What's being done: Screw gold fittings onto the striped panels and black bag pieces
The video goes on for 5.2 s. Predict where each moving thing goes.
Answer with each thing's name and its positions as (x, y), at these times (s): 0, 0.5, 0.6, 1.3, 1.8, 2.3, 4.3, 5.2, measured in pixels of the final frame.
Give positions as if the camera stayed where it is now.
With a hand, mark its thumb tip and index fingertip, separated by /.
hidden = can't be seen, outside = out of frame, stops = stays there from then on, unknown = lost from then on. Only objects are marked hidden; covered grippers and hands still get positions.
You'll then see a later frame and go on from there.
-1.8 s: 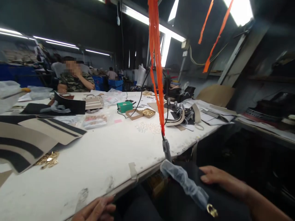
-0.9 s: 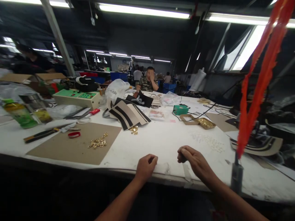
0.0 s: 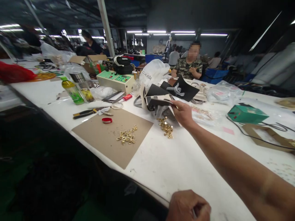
beige striped bag panel with black reverse: (160, 103) outside outside outside outside outside outside hidden
gold ring fitting: hidden hidden hidden (132, 144) (157, 161) outside hidden hidden
left hand: (206, 209)/(210, 212) outside/(129, 202) outside outside outside outside unknown
right hand: (172, 105)/(168, 103) outside/(203, 211) outside/(168, 220) (133, 144)/(135, 144) (156, 166)/(158, 162) outside unknown

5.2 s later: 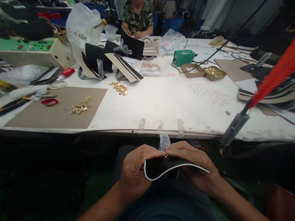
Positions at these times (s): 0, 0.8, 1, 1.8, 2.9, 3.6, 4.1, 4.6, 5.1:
beige striped bag panel with black reverse: (173, 167) (164, 152) (161, 155) (160, 140) (164, 151) (165, 155) stops
grey electric screwdriver: (235, 128) (235, 128) (235, 128) (235, 128) (235, 128) (235, 128) (235, 128) (235, 128) (226, 123)
small silver flat-head screw: hidden hidden hidden hidden (183, 102) hidden hidden (159, 125) (160, 125)
left hand: (162, 164)/(167, 158) (157, 125)/(156, 120) (154, 123)/(151, 107) (156, 127)/(157, 121) (159, 129)/(158, 122) stops
right hand: (176, 165)/(166, 155) (162, 124)/(163, 126) (161, 123)/(163, 124) (195, 93)/(197, 93) (182, 101)/(181, 105) (159, 124)/(160, 127) (159, 123)/(160, 126) unknown

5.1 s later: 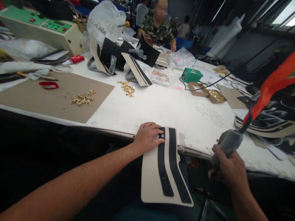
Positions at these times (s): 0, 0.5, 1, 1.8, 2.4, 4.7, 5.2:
grey electric screwdriver: (227, 146) (194, 113) (191, 114) (187, 119) (205, 141) hidden hidden
right hand: (212, 143)/(214, 145) (173, 113)/(175, 119) (168, 115)/(170, 120) (165, 121)/(168, 128) (197, 143)/(199, 144) (103, 103)/(94, 101) (103, 106)/(101, 106)

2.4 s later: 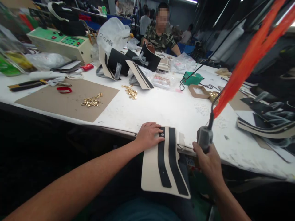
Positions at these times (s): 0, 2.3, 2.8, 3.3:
beige striped bag panel with black reverse: (164, 163) hidden hidden (142, 157)
gold ring fitting: hidden (108, 103) (108, 106) (138, 109)
right hand: (195, 141)/(198, 142) (110, 104)/(103, 102) (110, 107)/(109, 107) (136, 110)/(138, 111)

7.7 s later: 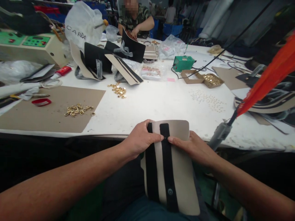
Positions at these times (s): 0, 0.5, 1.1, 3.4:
beige striped bag panel with black reverse: (170, 167) (165, 166) (162, 162) hidden
small silver flat-head screw: (170, 192) (163, 177) (158, 171) hidden
right hand: (169, 137)/(166, 136) (164, 133)/(165, 135) (163, 133)/(162, 133) unknown

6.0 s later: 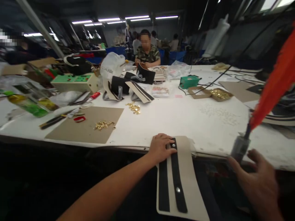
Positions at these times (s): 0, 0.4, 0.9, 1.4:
grey electric screwdriver: (239, 150) (241, 144) (196, 121) (194, 122)
small silver flat-head screw: (173, 145) (174, 144) (174, 144) (170, 139)
right hand: (227, 155)/(246, 152) (222, 144)/(223, 146) (177, 123)/(182, 128) (175, 125)/(179, 131)

